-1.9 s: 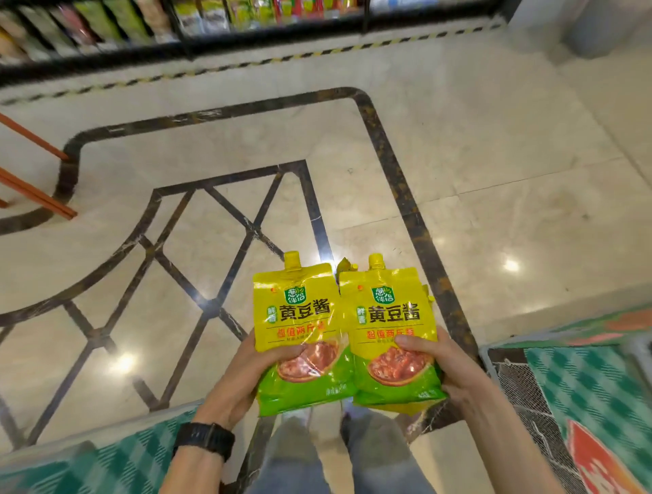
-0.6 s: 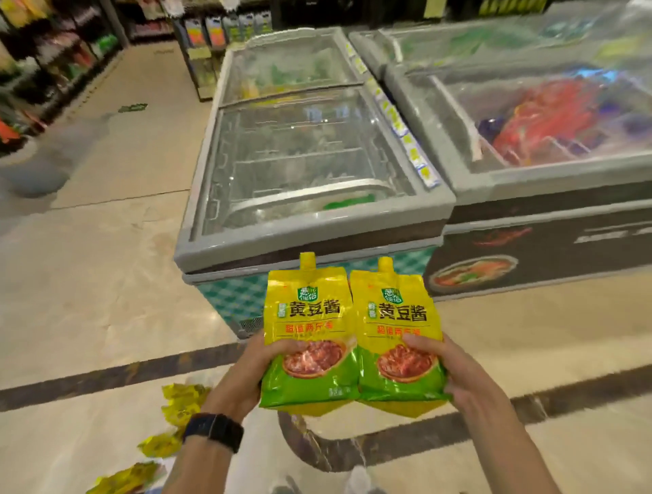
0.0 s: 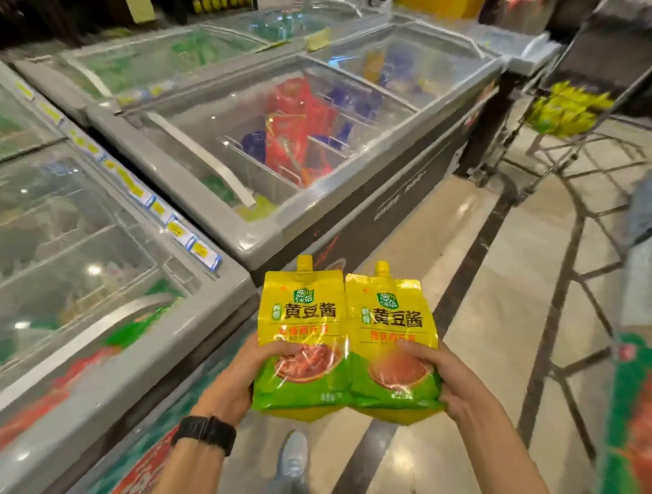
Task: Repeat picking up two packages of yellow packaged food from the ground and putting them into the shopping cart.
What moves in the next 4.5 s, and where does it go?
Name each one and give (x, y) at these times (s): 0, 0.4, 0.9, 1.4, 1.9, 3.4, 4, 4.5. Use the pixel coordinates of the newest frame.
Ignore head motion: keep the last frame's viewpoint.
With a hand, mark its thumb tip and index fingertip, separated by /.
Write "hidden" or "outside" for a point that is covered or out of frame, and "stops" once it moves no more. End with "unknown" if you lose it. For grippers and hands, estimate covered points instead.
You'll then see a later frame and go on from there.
yellow-green soybean paste pouch: (303, 339) (414, 244) (513, 174) (581, 121) (638, 103) (615, 66) (592, 106) (588, 111)
yellow-green soybean paste pouch: (392, 343) (483, 271) (571, 197) (638, 129) outside (649, 51) (600, 77) (585, 97)
left hand: (309, 357)/(308, 329) (417, 247)/(417, 245) (519, 170)/(503, 176) (588, 116)/(576, 130) (651, 95)/(628, 112) (627, 61)/(599, 68) (597, 105)/(590, 110) (592, 110)/(584, 113)
right hand: (397, 360)/(382, 334) (489, 274)/(473, 272) (578, 192)/(564, 200) (640, 120)/(627, 137) outside outside/(646, 50) (605, 78)/(605, 73) (588, 94)/(584, 95)

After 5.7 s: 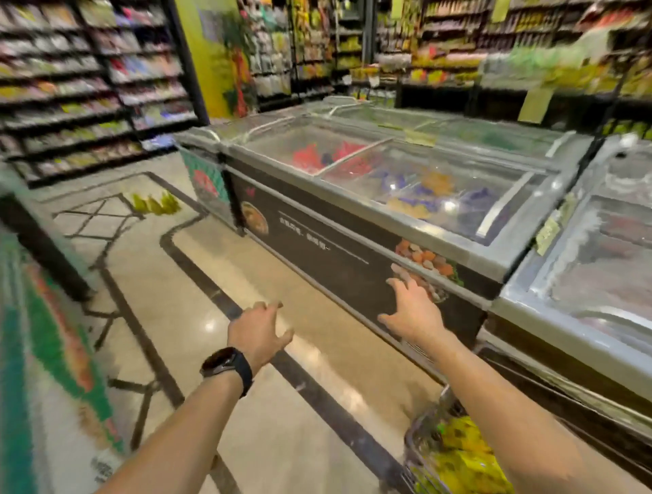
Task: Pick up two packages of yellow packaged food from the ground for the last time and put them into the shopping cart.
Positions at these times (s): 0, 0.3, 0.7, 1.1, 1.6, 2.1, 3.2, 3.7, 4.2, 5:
left hand: (296, 325)/(283, 300) (170, 302)/(146, 273) (117, 268)/(88, 246) (147, 221)/(123, 205) (104, 202)/(84, 192) (88, 177)/(73, 170) (83, 146)/(76, 144) (90, 140)/(85, 138) (92, 149)/(89, 148) (124, 190)/(123, 188)
right hand: (377, 314)/(390, 276) (255, 285)/(256, 244) (207, 256)/(206, 224) (221, 213)/(218, 190) (168, 190)/(166, 173) (137, 176)/(139, 164) (113, 144)/(117, 138) (118, 144)/(124, 141) (116, 151)/(125, 150) (143, 192)/(152, 191)

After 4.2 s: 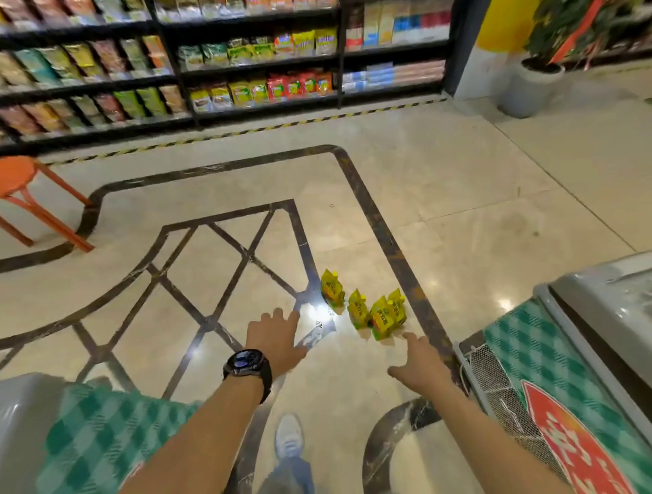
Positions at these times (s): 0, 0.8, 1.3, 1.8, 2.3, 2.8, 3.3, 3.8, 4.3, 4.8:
yellow-green soybean paste pouch: (332, 289) (332, 289) (337, 285) (331, 286) (327, 250) (311, 178) (358, 174) (541, 360) outside hidden
yellow-green soybean paste pouch: (358, 310) (358, 310) (359, 309) (358, 296) (367, 258) (362, 191) (415, 215) outside hidden hidden
left hand: (308, 341)/(295, 311) (316, 289)/(312, 272) (333, 290)/(332, 275) (332, 287)/(332, 283) (332, 245)/(329, 250) (313, 174)/(323, 177) (359, 167)/(379, 174) (560, 368)/(564, 353) outside unknown
right hand: (386, 368)/(404, 334) (356, 319)/(372, 307) (351, 315)/(365, 312) (353, 304)/(364, 297) (363, 258)/(367, 268) (350, 196)/(363, 197) (394, 213)/(423, 222) outside/(623, 493) unknown

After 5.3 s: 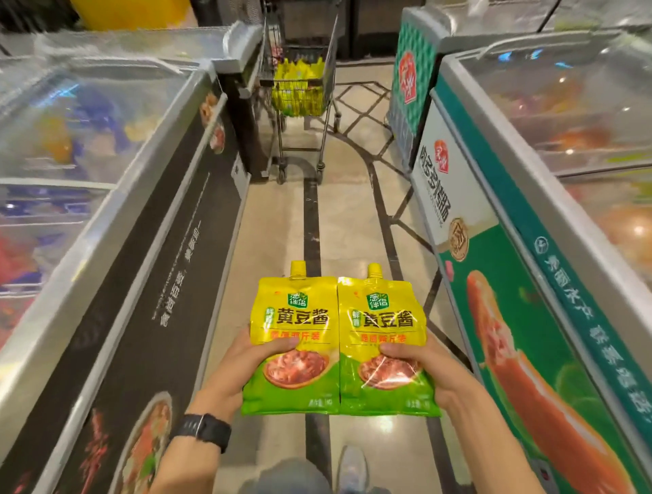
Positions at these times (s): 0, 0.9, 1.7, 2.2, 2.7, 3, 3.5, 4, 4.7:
yellow-green soybean paste pouch: (293, 345) (352, 104) (351, 37) (341, 18) (311, 34) (299, 44) (301, 58) (305, 73) hidden
yellow-green soybean paste pouch: (385, 346) (397, 103) (381, 32) (364, 21) (328, 9) (309, 27) (304, 59) (303, 55) (301, 40)
left hand: (301, 348)/(297, 321) (356, 98)/(353, 102) (356, 27)/(349, 44) (346, 8)/(337, 25) (315, 25)/(302, 40) (302, 34)/(286, 53) (304, 62)/(296, 57) (309, 73)/(303, 73) (327, 35)/(324, 38)
right hand: (377, 360)/(376, 333) (391, 102)/(396, 104) (379, 24)/(379, 40) (365, 12)/(363, 28) (330, 6)/(326, 10) (311, 28)/(308, 25) (311, 59)/(307, 57) (310, 56)/(309, 53) (309, 40)/(297, 39)

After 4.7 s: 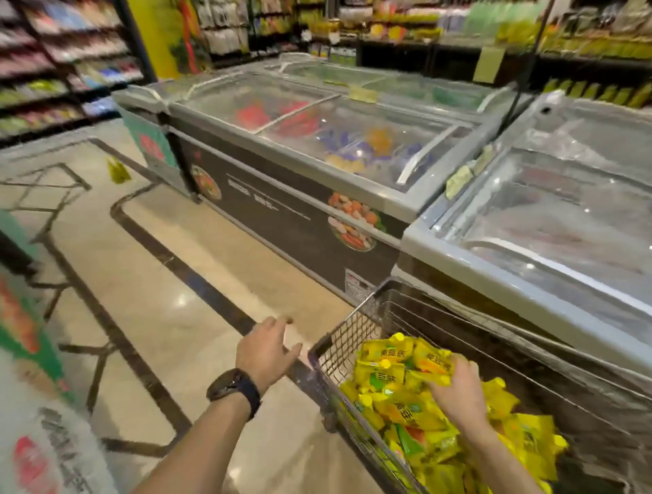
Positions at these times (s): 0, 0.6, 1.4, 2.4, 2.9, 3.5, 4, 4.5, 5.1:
left hand: (304, 340)/(294, 318) (2, 325)/outside (15, 214)/outside (18, 128)/(1, 119) (11, 120)/outside (21, 107)/(14, 103) (21, 105)/(15, 103) (43, 106)/(41, 106) (92, 144)/(92, 142)
right hand: (428, 390)/(448, 364) (158, 274)/(151, 224) (125, 196)/(118, 168) (83, 126)/(86, 114) (60, 116)/(62, 106) (66, 107)/(70, 102) (63, 106)/(69, 104) (74, 107)/(83, 105) (110, 144)/(118, 144)

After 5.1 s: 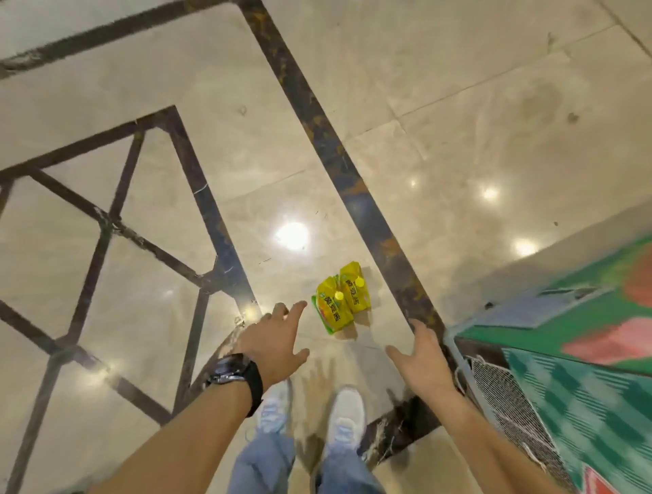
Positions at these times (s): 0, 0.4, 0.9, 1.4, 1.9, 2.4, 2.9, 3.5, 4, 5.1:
yellow-green soybean paste pouch: (332, 306) (337, 308) (327, 316) (285, 372) hidden hidden hidden hidden hidden hidden
yellow-green soybean paste pouch: (354, 288) (356, 288) (363, 288) (392, 366) hidden hidden hidden hidden hidden hidden
left hand: (310, 343)/(305, 295) (332, 304)/(340, 278) (322, 318)/(322, 300) (280, 378)/(279, 344) unknown
right hand: (385, 346)/(408, 320) (346, 300)/(360, 286) (356, 303)/(363, 287) (401, 412)/(397, 352) unknown

